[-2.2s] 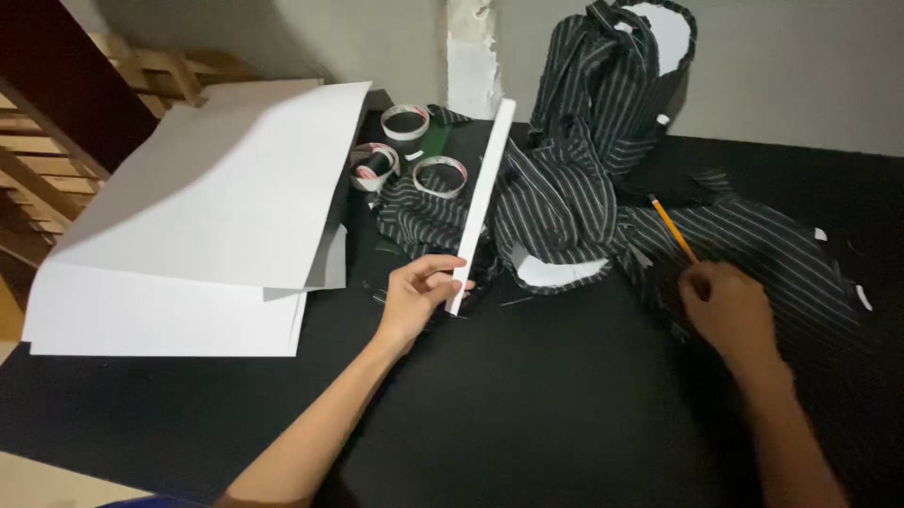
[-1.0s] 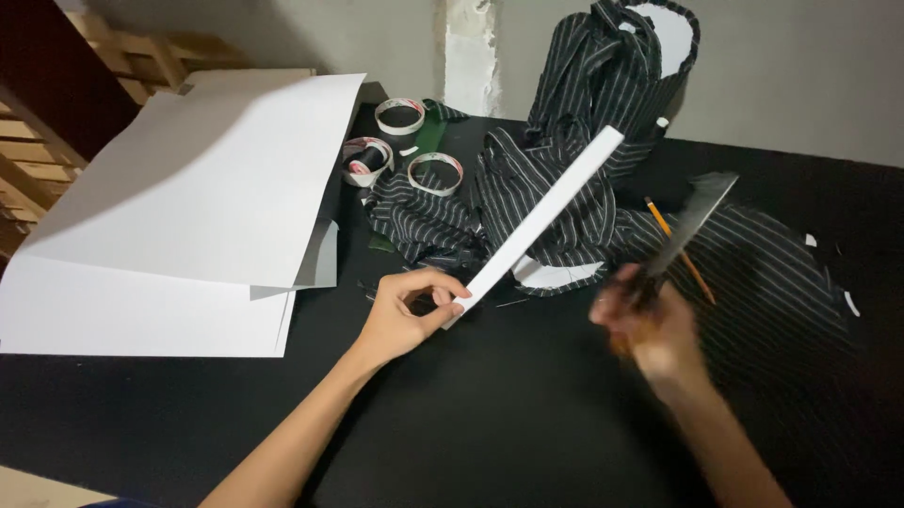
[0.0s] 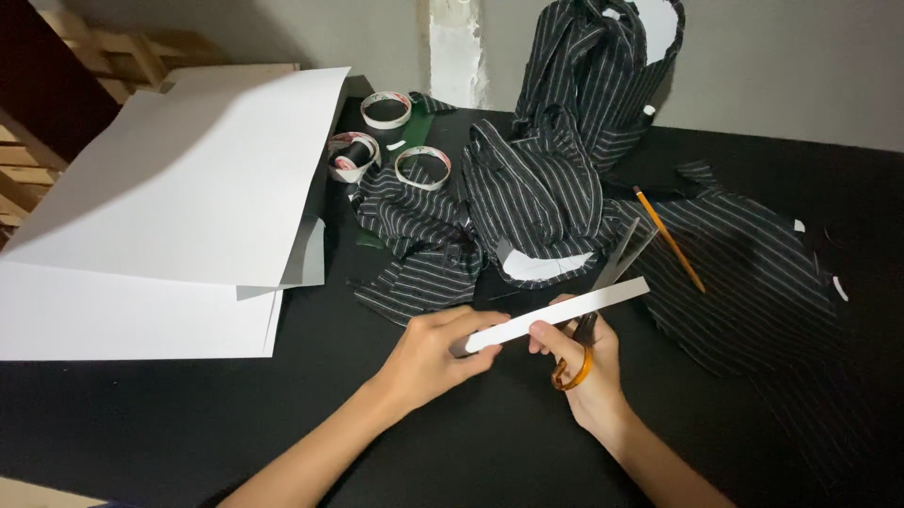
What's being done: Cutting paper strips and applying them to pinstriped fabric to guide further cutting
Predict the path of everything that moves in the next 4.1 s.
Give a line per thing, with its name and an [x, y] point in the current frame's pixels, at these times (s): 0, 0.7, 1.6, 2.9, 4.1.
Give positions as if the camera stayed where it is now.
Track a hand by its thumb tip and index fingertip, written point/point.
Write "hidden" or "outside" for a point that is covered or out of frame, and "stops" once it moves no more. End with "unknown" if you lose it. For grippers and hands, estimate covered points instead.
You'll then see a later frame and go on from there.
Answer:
white paper strip: [551, 315] [452, 243] [518, 257] [543, 264] [546, 265]
orange-handled scissors: [593, 308] [553, 327] [548, 318] [535, 326] [538, 322]
left hand: [499, 348]/[508, 322] [426, 264]/[428, 240] [457, 292]/[441, 255] [455, 299]/[451, 278] [451, 294]/[448, 279]
right hand: [534, 328]/[547, 315] [522, 347]/[517, 331] [516, 344]/[519, 336] [516, 356]/[515, 345] [515, 352]/[519, 338]

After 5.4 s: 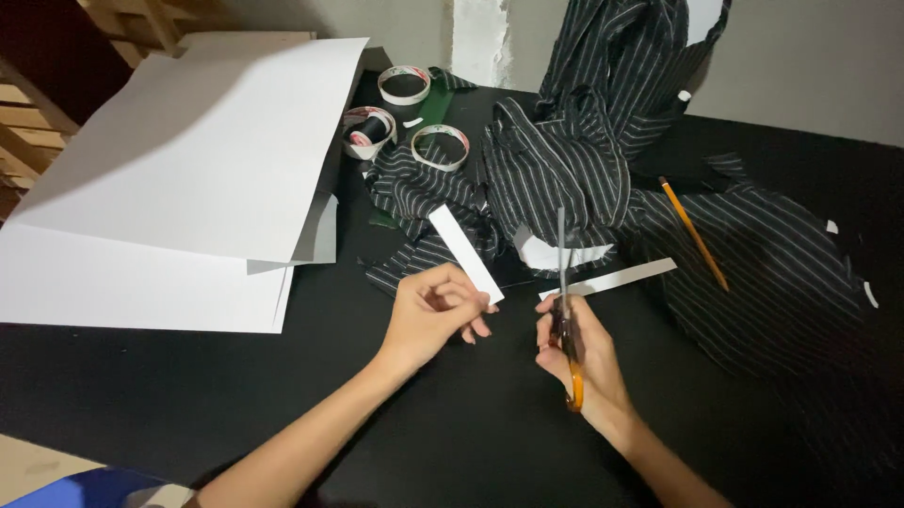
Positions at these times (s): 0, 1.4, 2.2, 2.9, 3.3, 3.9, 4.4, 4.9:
white paper strip: [465, 254] [472, 244] [477, 266] [483, 286] [492, 300] [503, 318] [504, 301] [522, 341]
orange-handled scissors: [566, 313] [518, 339] [513, 342] [511, 341] [514, 338] [531, 332] [561, 306] [615, 292]
left hand: [491, 298]/[483, 305] [488, 297]/[483, 296] [481, 284]/[483, 292] [475, 282]/[480, 284] [488, 293]/[492, 298] [501, 314]/[501, 321] [503, 307]/[504, 310] [523, 352]/[518, 355]
right hand: [531, 347]/[537, 318] [492, 383]/[509, 349] [486, 387]/[503, 354] [485, 385]/[503, 349] [487, 383]/[509, 356] [502, 362]/[517, 352] [506, 350]/[529, 324] [551, 321]/[575, 297]

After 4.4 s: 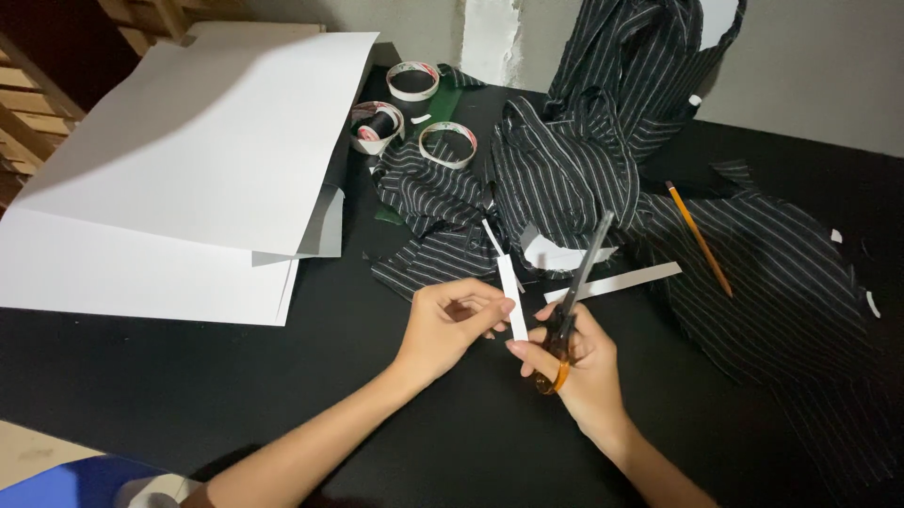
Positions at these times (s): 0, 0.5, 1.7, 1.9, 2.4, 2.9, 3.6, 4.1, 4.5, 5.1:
white paper strip: [513, 299] [528, 339] [506, 304] [508, 309] [509, 309] [502, 302] stops
orange-handled scissors: [569, 306] [623, 293] [526, 340] [526, 338] [527, 336] [525, 339] [523, 339] [523, 339] [522, 338] [573, 302]
left hand: [511, 305]/[512, 307] [530, 351]/[525, 353] [513, 312]/[506, 326] [515, 317]/[507, 330] [517, 319]/[506, 333] [510, 310]/[507, 322] [506, 305]/[503, 317] [506, 304]/[500, 319] [509, 309]/[505, 321] [499, 299]/[496, 302]
right hand: [513, 348]/[536, 323] [558, 320]/[583, 298] [505, 375]/[504, 345] [501, 374]/[503, 348] [503, 369]/[505, 349] [505, 371]/[502, 346] [504, 369]/[507, 353] [502, 373]/[508, 356] [498, 375]/[497, 344] [551, 332]/[548, 316]

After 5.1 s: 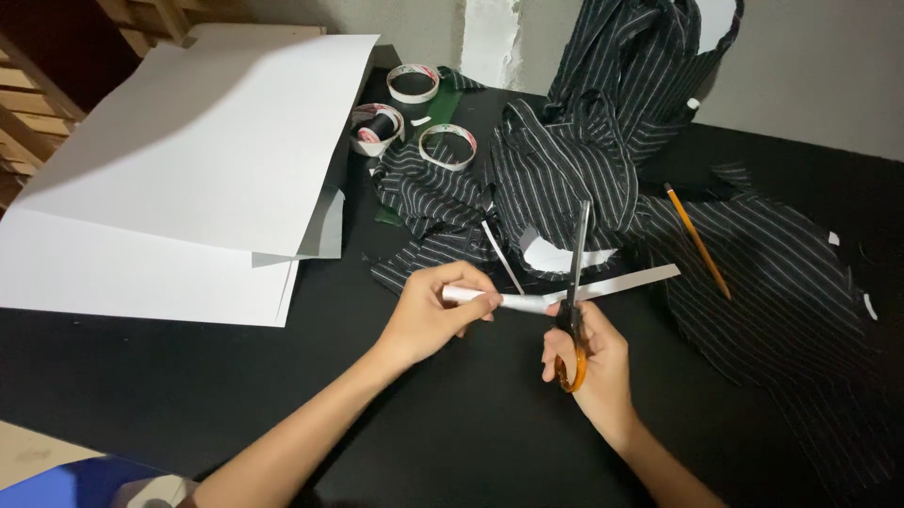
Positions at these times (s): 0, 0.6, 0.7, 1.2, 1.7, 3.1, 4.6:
white paper strip: [499, 301] [500, 292] [522, 276] [486, 259] [465, 237] [471, 246] [495, 274]
orange-handled scissors: [572, 302] [590, 305] [615, 304] [546, 312] [511, 335] [512, 332] [522, 334]
left hand: [499, 299]/[496, 301] [500, 300]/[476, 259] [507, 303]/[479, 272] [492, 290]/[496, 273] [474, 272]/[461, 228] [483, 289]/[464, 233] [503, 313]/[480, 232]
right hand: [550, 332]/[547, 316] [532, 332]/[551, 312] [546, 320]/[573, 304] [511, 350]/[518, 330] [491, 390]/[511, 350] [491, 385]/[510, 342] [499, 388]/[513, 339]

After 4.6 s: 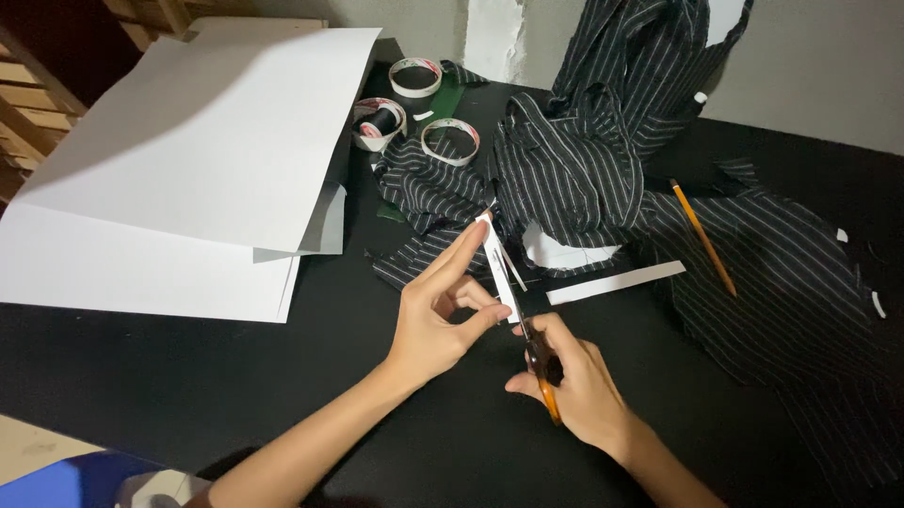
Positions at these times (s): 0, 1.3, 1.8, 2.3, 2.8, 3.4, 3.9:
white paper strip: [499, 271] [513, 284] [512, 281] [509, 280] [509, 279] [461, 255] [538, 324]
orange-handled scissors: [525, 332] [535, 327] [533, 324] [532, 326] [532, 325] [528, 333] [548, 351]
left hand: [507, 310]/[483, 228] [518, 326]/[501, 241] [517, 323]/[501, 240] [518, 323]/[493, 232] [518, 322]/[494, 233] [482, 284]/[450, 235] [520, 328]/[519, 333]
right hand: [502, 386]/[516, 337] [507, 379]/[523, 328] [503, 372]/[525, 336] [502, 378]/[524, 333] [504, 371]/[534, 338] [550, 354]/[542, 312] [539, 355]/[540, 338]

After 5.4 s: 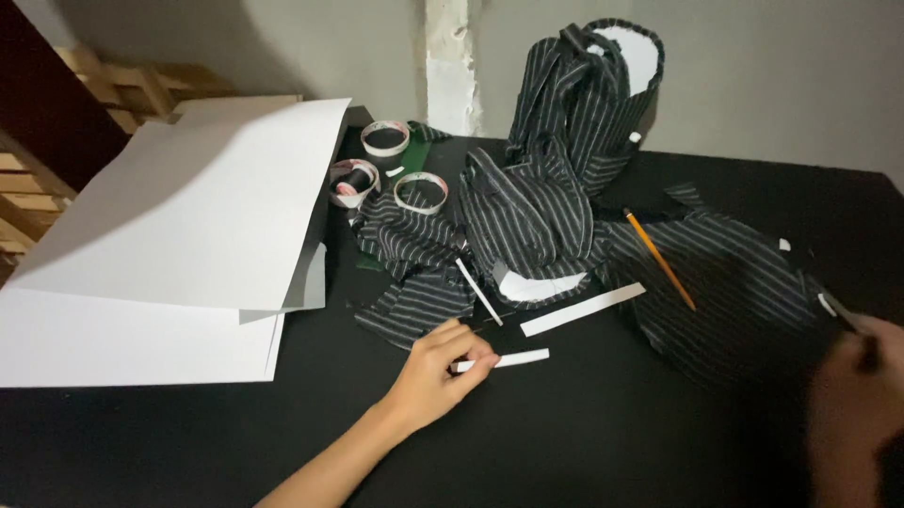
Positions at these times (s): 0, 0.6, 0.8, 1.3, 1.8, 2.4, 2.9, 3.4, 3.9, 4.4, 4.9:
white paper strip: [501, 361] [511, 372] [514, 380] [545, 319] [562, 311] [507, 335] [483, 375] [557, 322] [528, 339] [567, 348] [555, 387]
long white paper offcut: [583, 309] [656, 317] [653, 309] stops
small pinstriped fabric scrap: [412, 268] [412, 268] [412, 268] [426, 259] [438, 271] [446, 300] [441, 302] [441, 303] [446, 302] [460, 317] [465, 316]
left hand: [494, 359]/[487, 367] [505, 368]/[501, 373] [513, 379]/[509, 380] [473, 344]/[477, 304] [478, 363]/[482, 322] [484, 391]/[488, 375] [453, 349]/[471, 322] [484, 389]/[472, 345] [474, 366]/[492, 341] [475, 347]/[483, 332] [502, 398]/[511, 370]

